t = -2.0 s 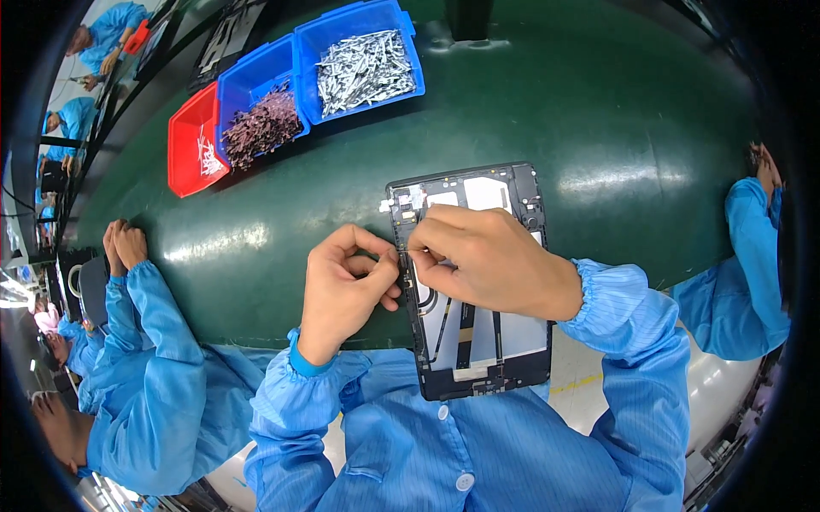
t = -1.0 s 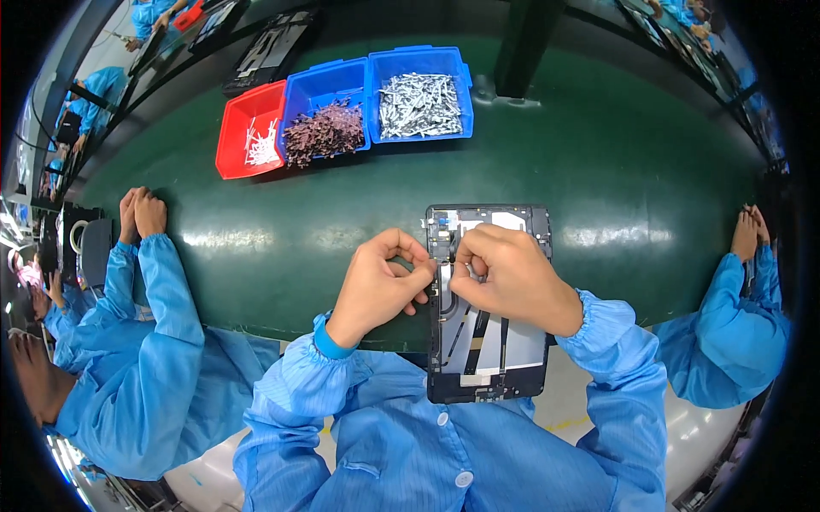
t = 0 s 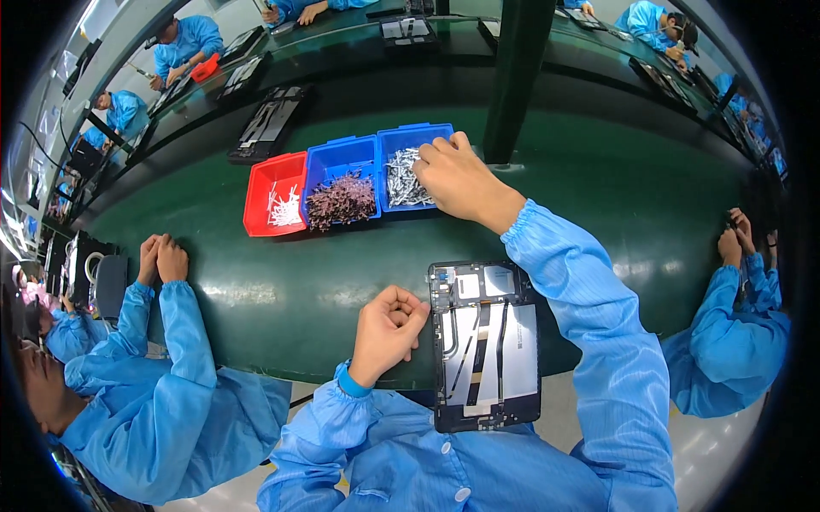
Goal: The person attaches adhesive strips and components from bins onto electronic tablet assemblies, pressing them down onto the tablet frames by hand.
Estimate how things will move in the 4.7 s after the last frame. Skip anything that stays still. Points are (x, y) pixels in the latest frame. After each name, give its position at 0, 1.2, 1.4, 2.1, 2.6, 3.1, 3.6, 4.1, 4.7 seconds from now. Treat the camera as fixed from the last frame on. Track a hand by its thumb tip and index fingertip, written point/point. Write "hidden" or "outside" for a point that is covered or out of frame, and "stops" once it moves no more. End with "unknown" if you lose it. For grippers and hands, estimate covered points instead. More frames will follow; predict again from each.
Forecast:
black tablet assembly: (484, 346) (484, 346) (484, 346) (484, 346) (480, 349) (388, 254) (383, 265) (388, 272) (399, 276)
small silver-white strip: hidden (437, 294) (441, 286) (520, 324) (518, 313) (473, 306) (436, 326) (442, 341) (447, 344)
left hand: (428, 306)/(419, 309) (419, 290)/(424, 295) (407, 278)/(411, 286) (417, 350)/(400, 314) (473, 338)/(475, 337) (415, 310)/(411, 307) (415, 312)/(411, 303) (419, 320)/(412, 313) (414, 321)/(408, 304)
right hand: (432, 178)/(430, 174) (452, 298)/(450, 295) (454, 299)/(453, 294) (521, 318)/(524, 319) (522, 311)/(523, 310) (485, 300)/(487, 299) (444, 324)/(448, 325) (446, 341)/(456, 338) (452, 342)/(464, 342)

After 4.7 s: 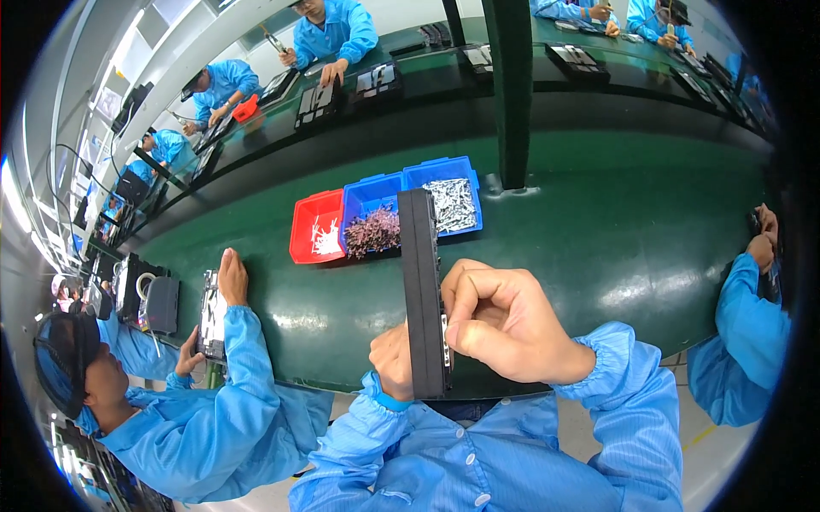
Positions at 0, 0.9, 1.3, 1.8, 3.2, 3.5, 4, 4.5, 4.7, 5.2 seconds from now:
black tablet assembly: (424, 294) (425, 290) (428, 289) (431, 287) (575, 174) (558, 131) (545, 130) stops
thin pink-backed flex strip: hidden hidden hidden hidden hidden hidden (381, 243) (373, 243) (397, 254) (461, 286)
left hand: (438, 334)/(432, 319) (438, 333)/(433, 314) (445, 330)/(426, 293) (440, 325)/(420, 288) (395, 256)/(383, 241) (405, 252)/(394, 239) (383, 244)/(379, 242) (371, 248)/(369, 242) (377, 258)/(380, 252) (443, 290)/(448, 283)
right hand: (448, 337)/(459, 338) (452, 337)/(451, 302) (457, 362)/(457, 314) (460, 342)/(456, 298) (627, 186)/(617, 190) (589, 142)/(581, 147) (572, 175)/(565, 166) (549, 201)/(546, 190) (508, 241)/(509, 226) (479, 294)/(483, 283)

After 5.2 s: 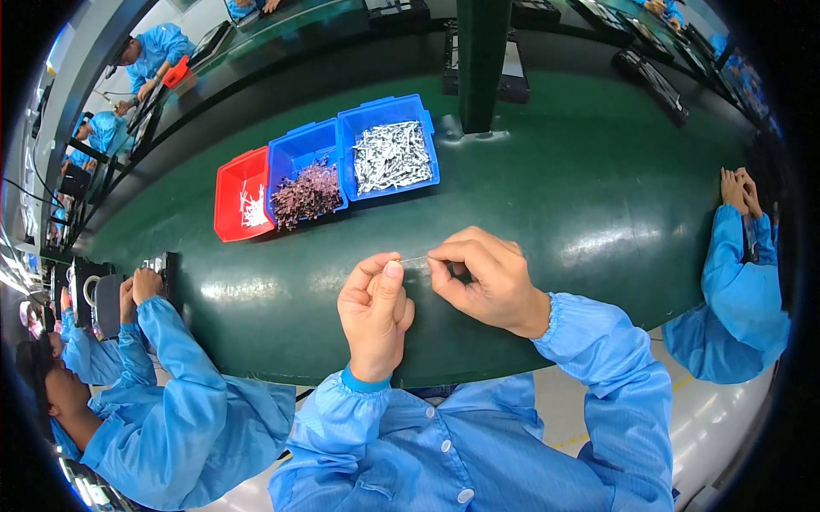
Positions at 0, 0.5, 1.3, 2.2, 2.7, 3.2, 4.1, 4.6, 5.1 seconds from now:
black tablet assembly: (651, 86) (651, 86) (651, 86) (651, 86) (602, 58) (579, 79) (506, 296) (454, 327) (457, 330)
thin pink-backed flex strip: (413, 259) (430, 268) (422, 272) (441, 273) (452, 274) (457, 273) (518, 303) (433, 334) (400, 320)
left hand: (390, 265)/(397, 255) (404, 273)/(407, 262) (413, 279)/(416, 261) (421, 276)/(419, 268) (434, 282)/(435, 271) (435, 276)/(436, 266) (498, 309)/(502, 296) (418, 341)/(417, 328) (392, 326)/(392, 314)
right hand: (435, 267)/(440, 256) (432, 271)/(436, 254) (432, 281)/(435, 273) (645, 121)/(649, 114) (652, 88)/(649, 95) (616, 106)/(605, 134) (585, 283)/(588, 254) (502, 321)/(519, 276) (413, 334)/(407, 319)

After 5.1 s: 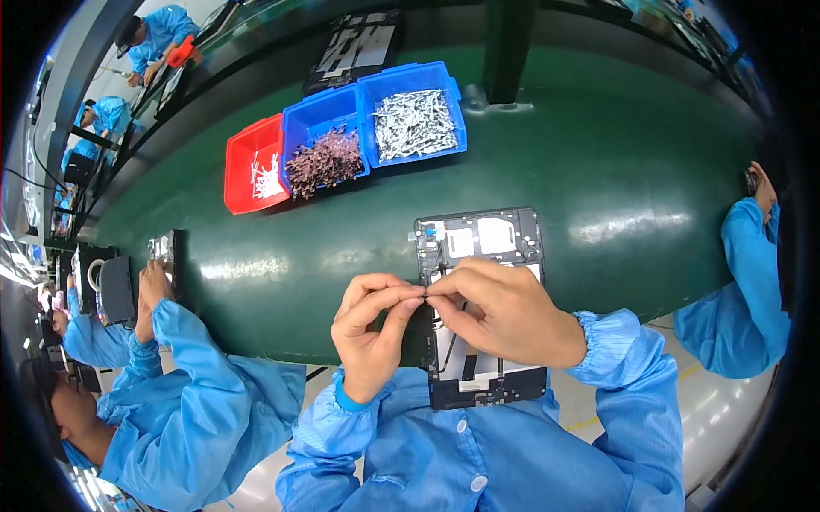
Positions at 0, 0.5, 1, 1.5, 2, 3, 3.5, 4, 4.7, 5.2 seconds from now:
small silver-white strip: hidden hidden hidden hidden hidden hidden hidden (415, 171) (427, 259) (424, 274)
thin pink-backed flex strip: (425, 294) (424, 280) (424, 277) (420, 278) (420, 281) hidden hidden hidden hidden hidden
left hand: (416, 301)/(416, 288) (411, 289)/(406, 268) (414, 275)/(411, 277) (412, 279)/(408, 280) (412, 280)/(406, 283) (425, 272)/(413, 262) (425, 268)/(412, 263) (406, 262)/(395, 251) (429, 273)/(426, 266) (412, 266)/(416, 272)
right hand: (440, 309)/(434, 292) (446, 284)/(448, 276) (442, 282)/(446, 278) (440, 284)/(444, 277) (441, 286)/(447, 281) (452, 280)/(456, 272) (425, 132)/(429, 130) (430, 175)/(432, 169) (436, 257)/(433, 252) (447, 272)/(442, 273)

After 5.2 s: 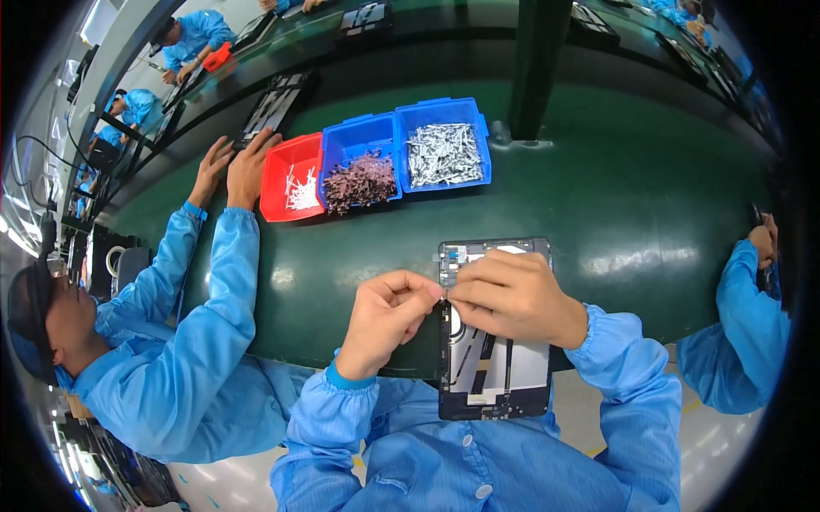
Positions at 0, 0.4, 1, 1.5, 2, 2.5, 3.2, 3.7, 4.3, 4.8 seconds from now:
black tablet assembly: (496, 329) (496, 329) (494, 336) (403, 244) (405, 262) (406, 262) (415, 260) (412, 260) (420, 260) (424, 257)
small silver-white strip: (445, 294) (493, 279) (519, 292) (537, 279) (442, 340) (442, 340) (451, 341) (450, 342) (457, 334) (462, 332)
left hand: (435, 286)/(437, 292) (287, 206)/(285, 204) (473, 334)/(470, 307) (434, 323)/(425, 307) (436, 308)/(425, 295) (438, 309)/(425, 296) (437, 314)/(425, 294) (436, 311)/(422, 289) (437, 302)/(416, 264) (433, 301)/(415, 265)
right hand: (465, 294)/(461, 293) (494, 278)/(498, 278) (521, 293)/(527, 295) (547, 284)/(550, 272) (449, 346)/(452, 336) (447, 342)/(454, 339) (457, 341)/(465, 339) (458, 331)/(462, 329) (464, 312)/(474, 278) (469, 314)/(475, 273)

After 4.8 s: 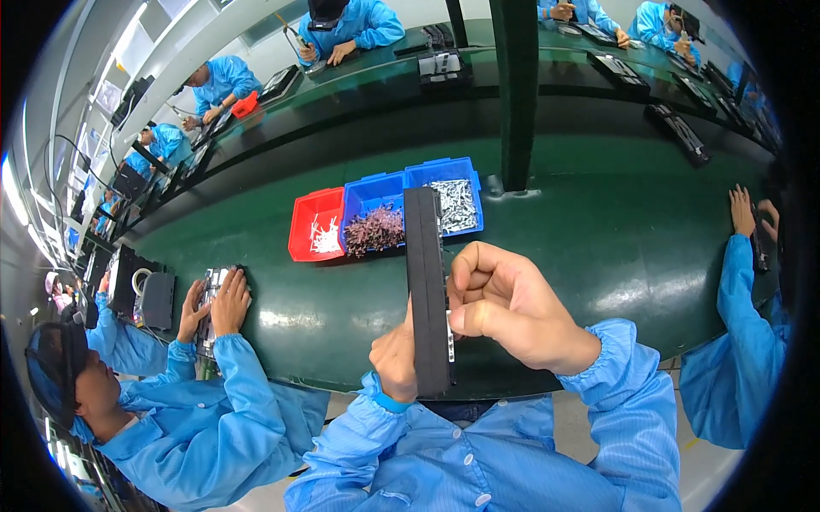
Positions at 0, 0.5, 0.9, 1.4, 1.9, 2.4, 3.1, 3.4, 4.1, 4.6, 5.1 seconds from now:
black tablet assembly: (428, 292) (428, 288) (426, 288) (433, 291) (429, 290) (404, 289) (596, 208) (567, 168) (548, 127) stops
black tablet assembly: (676, 133) (676, 133) (676, 133) (676, 133) (676, 133) (676, 133) (676, 133) (676, 133) (676, 133) (676, 133) (567, 109)
small silver-white strip: (450, 337) (448, 331) (446, 329) (459, 335) (449, 333) (418, 337) hidden hidden hidden hidden hidden
thin pink-backed flex strip: hidden hidden hidden hidden hidden hidden hidden hidden (382, 245) (406, 272) (491, 290)
left hand: (436, 329)/(420, 296) (440, 329)/(420, 294) (442, 327)/(416, 291) (440, 328)/(419, 293) (438, 330)/(414, 293) (428, 332)/(416, 323) (409, 281)/(398, 262) (395, 257)/(384, 240) (378, 249)/(375, 246) (380, 267)/(380, 263) (478, 292)/(475, 288)
right hand: (455, 322)/(460, 292) (455, 339)/(459, 296) (449, 353)/(452, 299) (460, 317)/(455, 281) (454, 336)/(452, 280) (469, 345)/(474, 279) (647, 261)/(631, 259) (608, 177)/(599, 184) (571, 173)/(567, 163) (641, 163)/(645, 164) (640, 134)/(641, 146)

